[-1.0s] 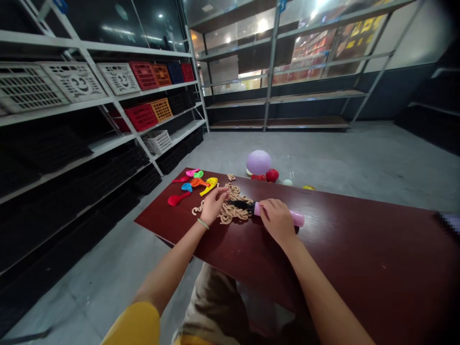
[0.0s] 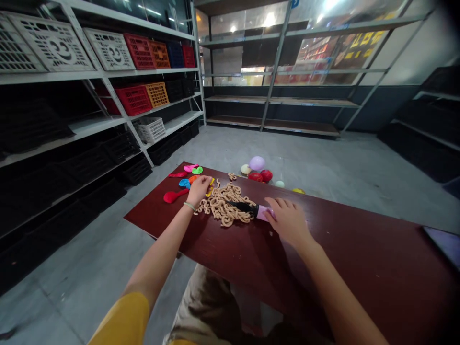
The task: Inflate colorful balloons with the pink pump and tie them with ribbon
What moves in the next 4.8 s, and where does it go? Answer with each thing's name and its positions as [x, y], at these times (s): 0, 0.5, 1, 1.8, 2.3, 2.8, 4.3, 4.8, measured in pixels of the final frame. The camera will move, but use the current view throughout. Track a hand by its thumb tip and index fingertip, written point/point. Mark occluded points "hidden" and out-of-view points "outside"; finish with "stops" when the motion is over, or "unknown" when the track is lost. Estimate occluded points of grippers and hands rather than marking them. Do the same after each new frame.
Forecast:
yellow Hello Kitty balloon: [211, 184] [225, 177] [224, 179] [227, 179] [230, 181] [233, 182] [185, 169] [211, 170]
pink hand pump: [264, 213] [270, 215] [275, 210] [271, 211] [271, 212] [270, 212] [264, 212] [261, 213]
left hand: [213, 178]/[213, 182] [223, 175]/[227, 173] [221, 176]/[226, 174] [234, 179]/[235, 175] [240, 181]/[239, 177] [243, 183]/[242, 179] [205, 173]/[206, 179] [237, 182]/[236, 189]
right hand: [267, 212]/[265, 201] [277, 225]/[275, 210] [280, 223]/[284, 204] [275, 224]/[278, 206] [275, 224]/[278, 206] [274, 224]/[278, 206] [275, 226]/[271, 209] [269, 226]/[269, 212]

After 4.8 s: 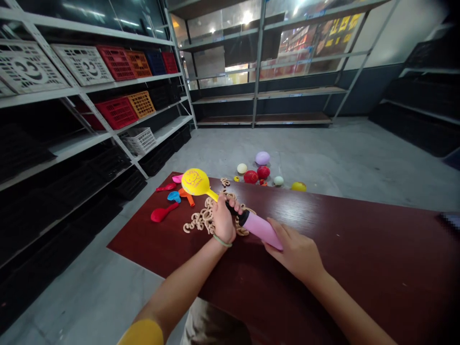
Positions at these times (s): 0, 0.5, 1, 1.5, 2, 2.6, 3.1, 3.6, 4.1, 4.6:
yellow Hello Kitty balloon: [195, 182] [170, 185] [183, 181] [170, 178] [207, 176] [189, 163] [177, 177] [205, 185] [171, 184] [187, 186]
pink hand pump: [257, 226] [262, 226] [253, 223] [266, 223] [265, 222] [266, 223] [273, 219] [270, 223] [259, 225] [262, 226]
left hand: [226, 192]/[227, 201] [194, 184]/[196, 192] [210, 185]/[213, 194] [188, 179]/[196, 182] [233, 187]/[236, 193] [213, 173]/[216, 181] [202, 178]/[205, 185] [233, 193]/[237, 201] [194, 182]/[195, 190] [207, 186]/[209, 193]
right hand: [269, 238]/[267, 221] [278, 235]/[275, 219] [268, 237]/[267, 218] [275, 236]/[274, 219] [277, 236]/[277, 218] [273, 236]/[275, 219] [283, 230]/[284, 213] [281, 233]/[282, 217] [272, 236]/[272, 221] [274, 237]/[274, 221]

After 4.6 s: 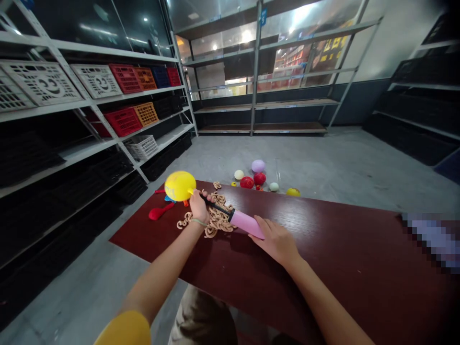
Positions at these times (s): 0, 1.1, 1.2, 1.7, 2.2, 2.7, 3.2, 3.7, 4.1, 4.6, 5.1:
yellow Hello Kitty balloon: [180, 186] [179, 193] [180, 185] [168, 195] [178, 188] [181, 180] [169, 201] [173, 179] [173, 188] [169, 198] [192, 170]
pink hand pump: [243, 221] [254, 216] [243, 216] [262, 212] [255, 213] [247, 218] [264, 212] [260, 214] [256, 214] [269, 211] [251, 212]
left hand: [198, 187]/[199, 193] [202, 189]/[206, 194] [208, 191]/[213, 196] [194, 189]/[196, 192] [205, 190]/[210, 196] [212, 193]/[217, 199] [197, 190]/[203, 195] [207, 190]/[211, 195] [209, 192]/[214, 197] [199, 188]/[204, 191] [217, 192]/[223, 198]
right hand: [254, 232]/[254, 218] [267, 224]/[266, 211] [258, 226]/[256, 211] [280, 219]/[278, 205] [274, 221]/[272, 209] [262, 227]/[259, 211] [283, 220]/[282, 209] [279, 223]/[274, 209] [274, 223]/[272, 211] [290, 220]/[285, 205] [267, 224]/[262, 209]

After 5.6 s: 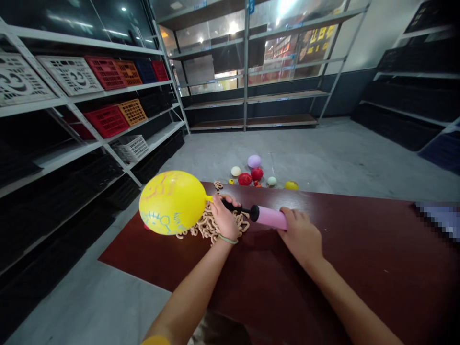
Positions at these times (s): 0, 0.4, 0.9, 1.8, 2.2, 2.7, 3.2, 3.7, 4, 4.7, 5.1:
yellow Hello Kitty balloon: [172, 202] [175, 177] [189, 165] [175, 183] [168, 205] [173, 194] [158, 186] [162, 193] [168, 190] [164, 194] [166, 206]
pink hand pump: [267, 217] [271, 213] [262, 217] [268, 217] [259, 219] [261, 220] [272, 215] [261, 219] [265, 219] [266, 217] [254, 217]
left hand: [216, 194]/[224, 199] [211, 191]/[218, 196] [221, 194]/[229, 201] [210, 192]/[216, 197] [220, 195]/[229, 203] [212, 195]/[219, 201] [198, 189]/[203, 194] [215, 192]/[221, 199] [210, 193]/[218, 199] [204, 195]/[213, 199] [215, 192]/[223, 198]
right hand: [283, 223]/[282, 211] [290, 221]/[286, 207] [278, 227]/[274, 213] [289, 224]/[282, 210] [275, 229]/[272, 216] [279, 228]/[276, 217] [290, 223]/[286, 211] [281, 229]/[276, 216] [281, 227]/[279, 214] [283, 224]/[280, 212] [268, 229]/[264, 211]

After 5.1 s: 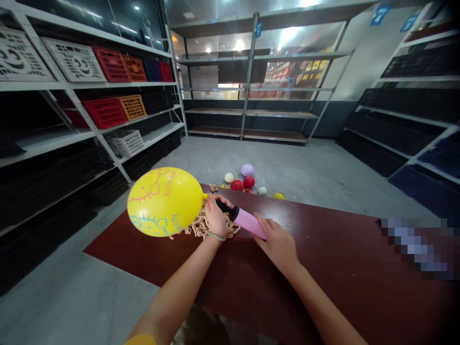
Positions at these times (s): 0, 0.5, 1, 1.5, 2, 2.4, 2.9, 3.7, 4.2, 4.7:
yellow Hello Kitty balloon: [165, 201] [157, 173] [232, 173] [262, 181] [253, 181] [259, 181] [261, 168] [229, 168] [230, 173] [241, 185]
beige ribbon piece: hidden hidden hidden hidden hidden hidden hidden hidden [225, 229] [228, 214]
left hand: [214, 193]/[220, 200] [198, 177]/[202, 185] [229, 200]/[226, 211] [235, 208]/[232, 214] [236, 209]/[233, 211] [232, 202]/[233, 212] [234, 202]/[232, 204] [213, 198]/[213, 200] [217, 200]/[217, 202] [218, 201]/[219, 203]
right hand: [257, 233]/[255, 216] [260, 234]/[258, 216] [258, 235]/[258, 217] [265, 231]/[262, 226] [235, 205]/[227, 199] [243, 198]/[234, 194] [245, 197]/[229, 193] [211, 243]/[206, 245] [231, 222]/[229, 223] [241, 202]/[240, 203]

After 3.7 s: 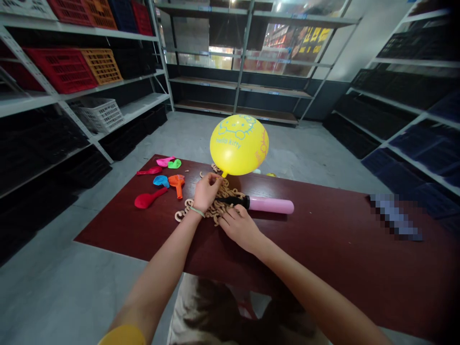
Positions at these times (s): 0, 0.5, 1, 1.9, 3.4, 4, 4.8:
yellow Hello Kitty balloon: [239, 145] [240, 150] [253, 163] [257, 164] [259, 145] [244, 155] [241, 161]
beige ribbon piece: hidden [240, 209] [250, 194] [222, 165] [235, 179] [240, 187] [245, 190]
left hand: [221, 178]/[221, 180] [227, 180]/[225, 182] [228, 181]/[227, 183] [229, 184]/[231, 183] [229, 179]/[227, 180] [230, 186]/[232, 181] [241, 195]/[244, 197]
right hand: [223, 223]/[216, 225] [247, 202]/[244, 202] [266, 181]/[263, 182] [235, 150]/[227, 151] [239, 188]/[238, 190] [254, 191]/[251, 198] [255, 189]/[250, 195]

